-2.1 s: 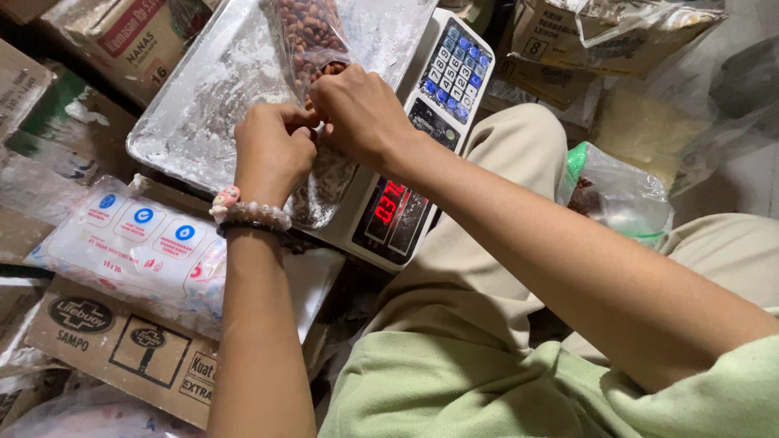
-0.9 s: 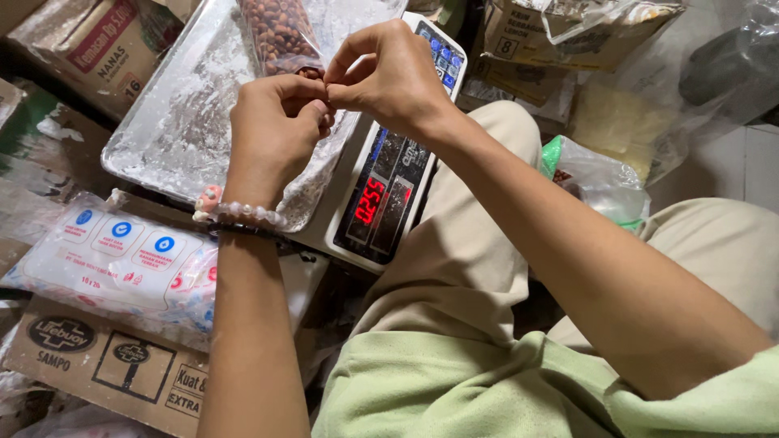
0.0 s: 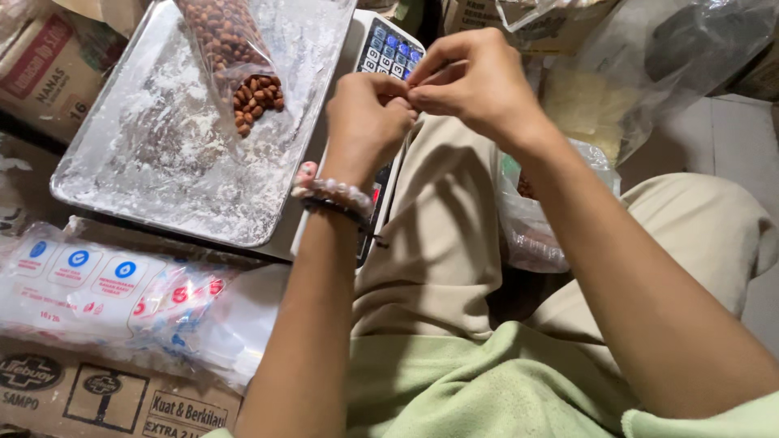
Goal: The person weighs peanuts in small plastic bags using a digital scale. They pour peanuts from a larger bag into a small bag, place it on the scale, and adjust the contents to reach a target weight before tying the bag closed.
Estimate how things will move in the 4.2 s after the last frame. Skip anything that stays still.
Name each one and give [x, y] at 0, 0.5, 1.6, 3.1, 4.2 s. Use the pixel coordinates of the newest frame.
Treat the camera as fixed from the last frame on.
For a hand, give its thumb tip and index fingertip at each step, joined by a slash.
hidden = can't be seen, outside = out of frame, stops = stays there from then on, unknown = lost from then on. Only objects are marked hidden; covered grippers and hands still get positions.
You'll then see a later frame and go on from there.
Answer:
left hand: [406, 103]/[408, 97] [318, 109]/[322, 104] [244, 128]/[241, 118] [240, 111]/[248, 92] [247, 105]/[256, 88]
right hand: [412, 90]/[412, 80] [536, 137]/[540, 130] [267, 120]/[255, 106] [240, 102]/[231, 89] [253, 99]/[240, 85]

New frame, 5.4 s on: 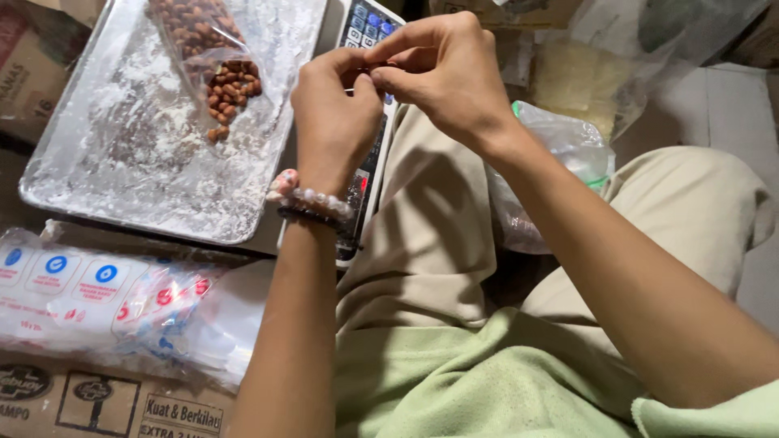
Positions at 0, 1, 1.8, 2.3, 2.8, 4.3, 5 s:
large plastic bag of peanuts with green trim: [554, 170] [554, 170] [558, 177] [564, 167] [551, 161] [519, 182] [519, 182]
left hand: [363, 71]/[370, 57] [533, 129]/[540, 118] [533, 157]/[516, 126] [522, 168]/[533, 114] [519, 162]/[514, 101] [515, 162]/[498, 85] [346, 136]/[349, 89]
right hand: [375, 70]/[370, 53] [564, 116]/[562, 109] [541, 169]/[538, 153] [532, 208]/[525, 174] [530, 217]/[525, 211] [502, 120]/[491, 145] [371, 189]/[348, 121]

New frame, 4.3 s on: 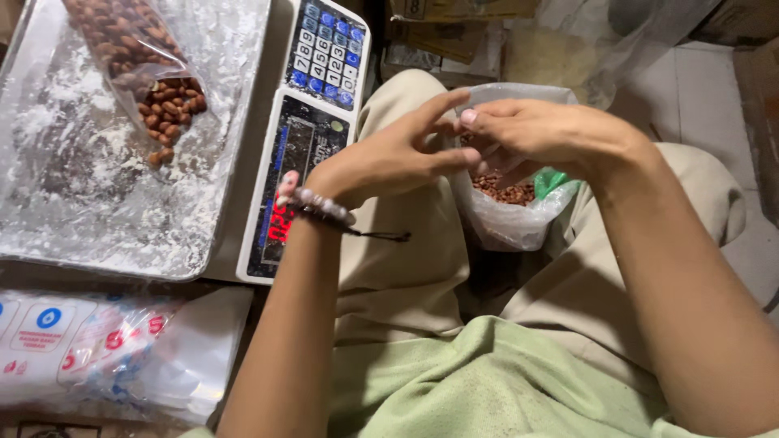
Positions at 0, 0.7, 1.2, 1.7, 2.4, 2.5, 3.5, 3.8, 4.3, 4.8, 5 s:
small clear bag of peanuts: [136, 51] [136, 51] [136, 51] [178, 60] outside outside [153, 7] [154, 11] [147, 15] [164, 18] [164, 31]
left hand: [483, 165]/[464, 81] [300, 145]/[301, 93] [166, 152]/[151, 141] [176, 154]/[161, 164] outside outside outside outside outside outside outside
right hand: [470, 118]/[461, 144] [328, 203]/[305, 126] [212, 131]/[218, 109] [211, 114]/[226, 108] outside outside [218, 142]/[190, 128] [172, 164]/[153, 161] [171, 185]/[169, 189] [144, 146]/[144, 135] [55, 21]/[57, 14]

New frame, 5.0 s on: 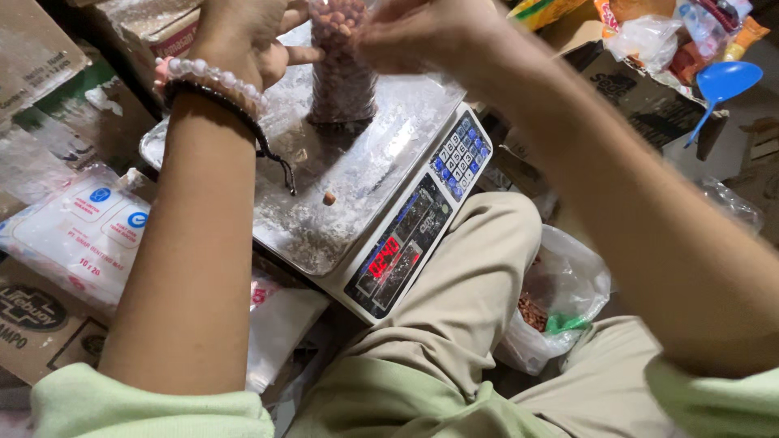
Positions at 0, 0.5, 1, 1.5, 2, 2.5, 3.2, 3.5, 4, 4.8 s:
small clear bag of peanuts: [342, 67] [351, 54] [354, 59] [357, 53] [356, 46] [362, 49] [355, 47] [356, 52] [358, 61] [354, 52]
left hand: outside outside outside outside outside outside outside outside [371, 34]/outside [399, 41]/[365, 19]
right hand: [375, 66]/[372, 60] [388, 24]/[395, 21] outside [333, 204]/[319, 194] [355, 145]/[344, 140] outside outside [387, 32]/[396, 12] [387, 17]/[382, 18] outside

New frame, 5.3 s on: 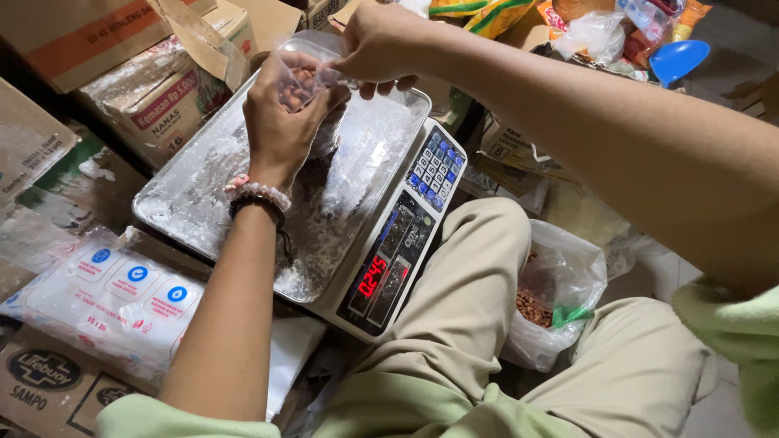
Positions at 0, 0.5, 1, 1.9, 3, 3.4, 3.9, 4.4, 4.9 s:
small clear bag of peanuts: [309, 95] [312, 95] [315, 114] [303, 118] [308, 138] [315, 150] [315, 164] [312, 136] [313, 128]
left hand: [326, 72]/[315, 68] [356, 87]/[331, 63] [320, 82]/[329, 87] [319, 76]/[318, 80] [306, 66]/[299, 78] [318, 80]/[308, 88] [334, 83]/[329, 106] [316, 74]/[325, 81] [323, 69]/[327, 80]
right hand: [332, 69]/[364, 85] [320, 58]/[362, 78] [313, 63]/[339, 98] [305, 71]/[354, 107] [244, 73]/[281, 65] [250, 91]/[288, 96] [275, 100]/[301, 126] [300, 94]/[323, 105] [402, 160]/[435, 138]

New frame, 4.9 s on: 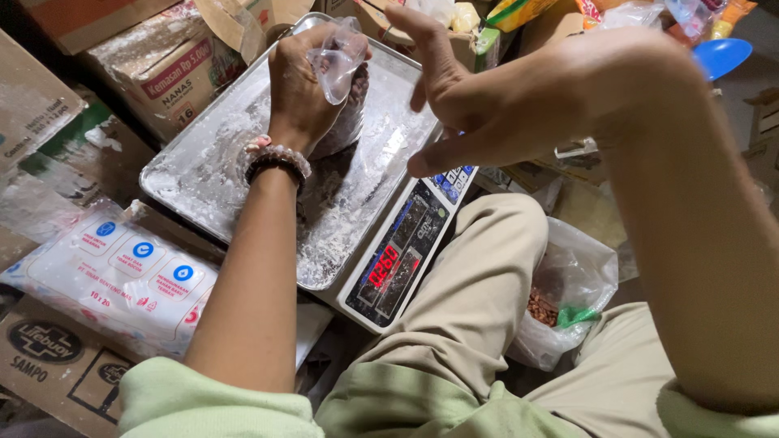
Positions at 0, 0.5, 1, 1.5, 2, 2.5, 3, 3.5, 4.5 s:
small clear bag of peanuts: [343, 100] [344, 107] [345, 106] [349, 100] [361, 103] [361, 104] [364, 112] [360, 102] [351, 112]
left hand: [362, 36]/[362, 49] [356, 47]/[354, 39] [371, 60]/[362, 51] [384, 67]/[376, 62] [385, 60]/[387, 64] [386, 66]/[387, 75] [392, 68]/[395, 56] [383, 66]/[391, 61] [374, 46]/[374, 71]
right hand: [438, 145]/[473, 125] [337, 55]/[333, 18] [368, 23]/[378, 23] [355, 49]/[359, 88] [379, 55]/[366, 91] [372, 64]/[401, 47] [386, 55]/[369, 91] [391, 58]/[412, 110] [352, 42]/[356, 61]

